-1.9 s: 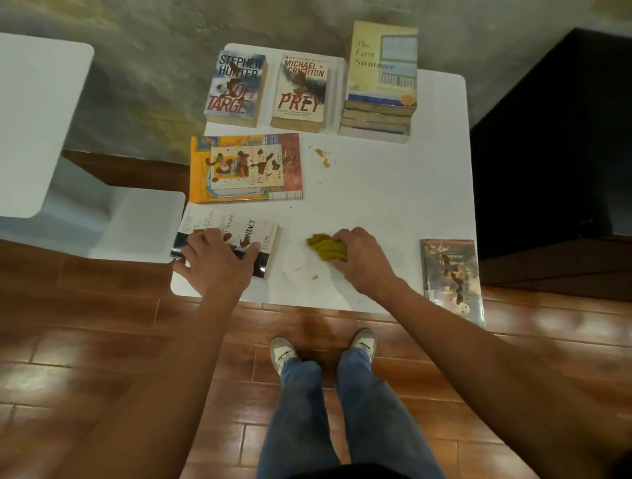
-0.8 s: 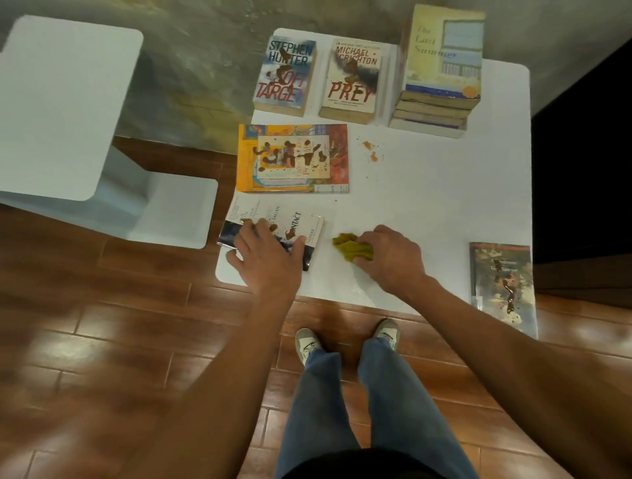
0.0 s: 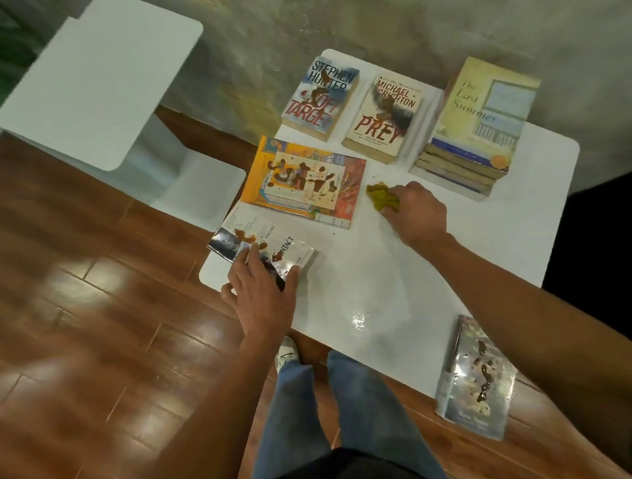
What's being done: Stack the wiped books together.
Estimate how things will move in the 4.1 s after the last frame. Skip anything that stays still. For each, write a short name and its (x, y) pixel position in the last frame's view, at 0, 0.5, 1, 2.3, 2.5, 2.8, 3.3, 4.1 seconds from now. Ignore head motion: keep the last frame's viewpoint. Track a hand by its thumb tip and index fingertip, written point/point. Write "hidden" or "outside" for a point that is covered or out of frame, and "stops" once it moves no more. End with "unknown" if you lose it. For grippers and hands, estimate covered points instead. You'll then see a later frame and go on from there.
yellow-green cloth: (383, 198) (378, 201) (357, 244) (364, 271) (363, 281) (370, 294) (337, 299) (386, 304)
left hand: (295, 267)/(252, 246) (292, 273)/(261, 255) (291, 292)/(273, 271) (301, 307)/(290, 285) (306, 288)/(305, 279) (342, 278)/(360, 293) (322, 317)/(315, 257) (361, 271)/(362, 258)
right hand: (384, 206)/(392, 198) (381, 209)/(386, 203) (356, 250)/(366, 239) (366, 277)/(368, 263) (370, 277)/(368, 266) (389, 287)/(381, 264) (347, 300)/(345, 280) (430, 296)/(405, 263)

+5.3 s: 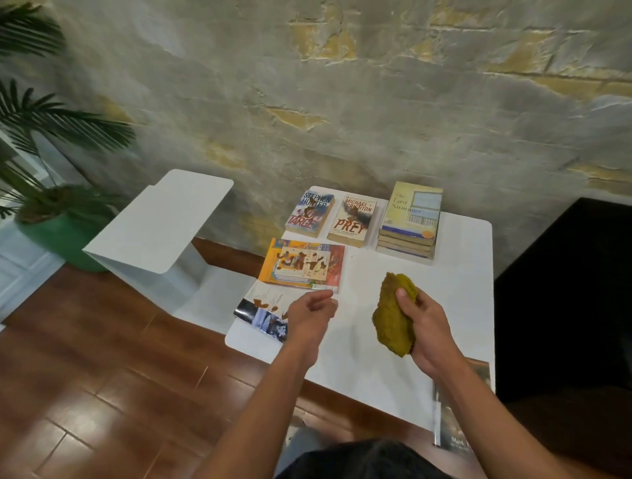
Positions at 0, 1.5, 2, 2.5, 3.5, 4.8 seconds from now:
yellow-green cloth: (395, 314) (387, 340) (533, 449) (502, 453) (475, 419) (476, 410)
Adventures of Tom Sawyer paperback: (462, 407) (462, 407) (462, 407) (464, 398) (459, 391) (459, 392)
left hand: (335, 303)/(333, 293) (321, 297)/(318, 294) (435, 429)/(426, 450) (436, 431)/(439, 450) (435, 424)/(444, 440) (436, 424)/(442, 443)
right hand: (397, 290)/(393, 282) (384, 315)/(383, 316) (542, 416)/(528, 417) (491, 434)/(494, 423) (467, 425)/(469, 413) (470, 409)/(477, 414)

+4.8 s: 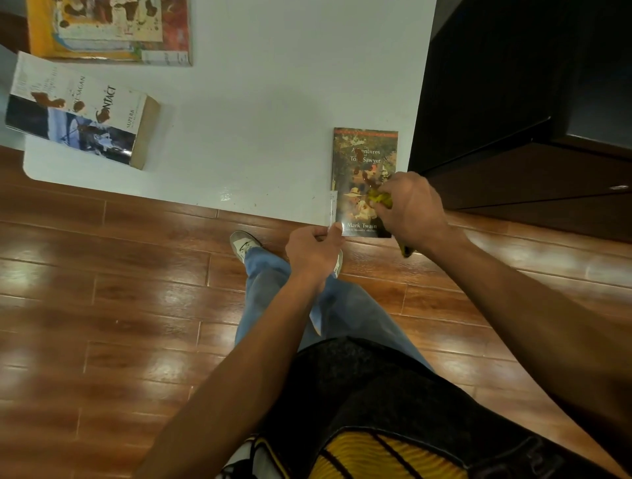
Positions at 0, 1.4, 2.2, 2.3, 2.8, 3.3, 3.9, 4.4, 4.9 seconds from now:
yellow-green cloth: (381, 198) (383, 183) (377, 174) (379, 177) (368, 202) (363, 193) (381, 162) (373, 161) (369, 154)
right hand: (374, 199)/(382, 203) (373, 185)/(378, 182) (369, 178)/(373, 169) (367, 182)/(372, 172) (358, 209)/(361, 197) (354, 196)/(359, 192) (367, 165)/(377, 158) (360, 164)/(369, 158) (355, 157)/(364, 146)

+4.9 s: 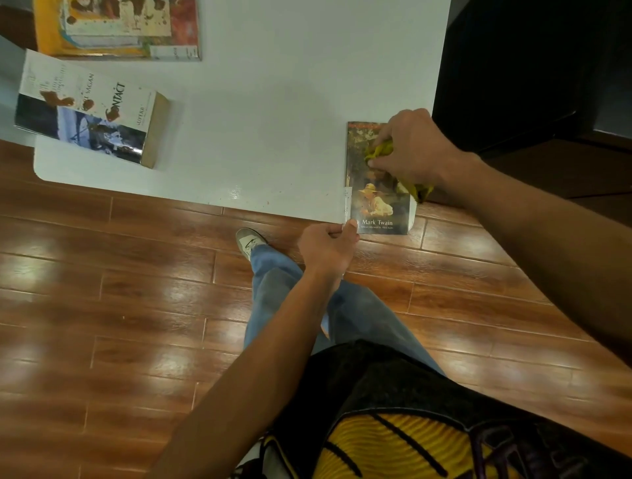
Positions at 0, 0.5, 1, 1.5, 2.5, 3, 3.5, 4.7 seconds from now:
yellow-green cloth: (381, 151) (373, 152) (370, 141) (376, 140) (382, 137) (376, 137) (392, 156) (370, 117)
right hand: (367, 154)/(376, 142) (358, 154)/(367, 145) (358, 141)/(368, 130) (366, 140)/(375, 140) (370, 135)/(377, 129) (364, 133)/(372, 133) (379, 167)/(400, 136) (366, 119)/(379, 92)

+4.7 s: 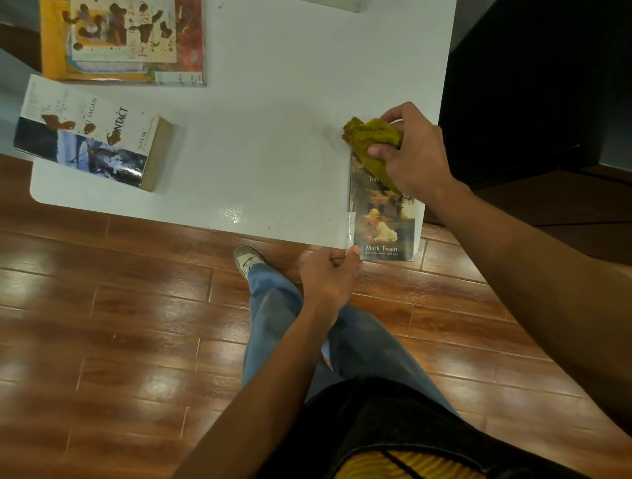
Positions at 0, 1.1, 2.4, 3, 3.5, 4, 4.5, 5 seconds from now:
yellow-green cloth: (373, 144) (359, 231) (389, 150) (387, 167) (384, 242) (391, 271) (441, 262) (467, 226)
Adventures of Tom Sawyer paperback: (382, 204) (382, 201) (383, 205) (384, 205) (383, 206) (383, 208) (388, 198) (399, 153)
left hand: (355, 242)/(362, 260) (307, 240)/(346, 255) (345, 243)/(354, 264) (345, 243)/(356, 261) (345, 243)/(357, 260) (345, 242)/(356, 267) (350, 221)/(351, 236) (360, 183)/(373, 189)
right hand: (369, 146)/(383, 120) (356, 241)/(361, 215) (398, 159)/(395, 131) (402, 177)/(390, 149) (390, 250)/(380, 226) (393, 277)/(386, 253) (437, 254)/(436, 234) (471, 216)/(465, 194)

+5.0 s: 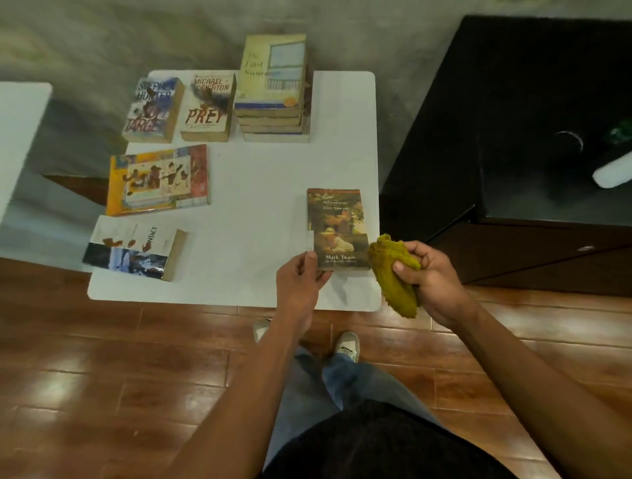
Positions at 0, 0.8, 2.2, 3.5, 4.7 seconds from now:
yellow-green cloth: (394, 274) (381, 180) (373, 193) (382, 204) (306, 232)
Adventures of Tom Sawyer paperback: (337, 228) (340, 131) (339, 86) (341, 91) (340, 97)
left hand: (313, 253)/(326, 256) (316, 148)/(326, 154) (343, 119)/(330, 120) (350, 133)/(362, 109) (281, 227)/(283, 230)
right hand: (393, 265)/(388, 250) (384, 168)/(381, 164) (378, 182)/(373, 179) (386, 191)/(382, 191) (304, 204)/(288, 212)

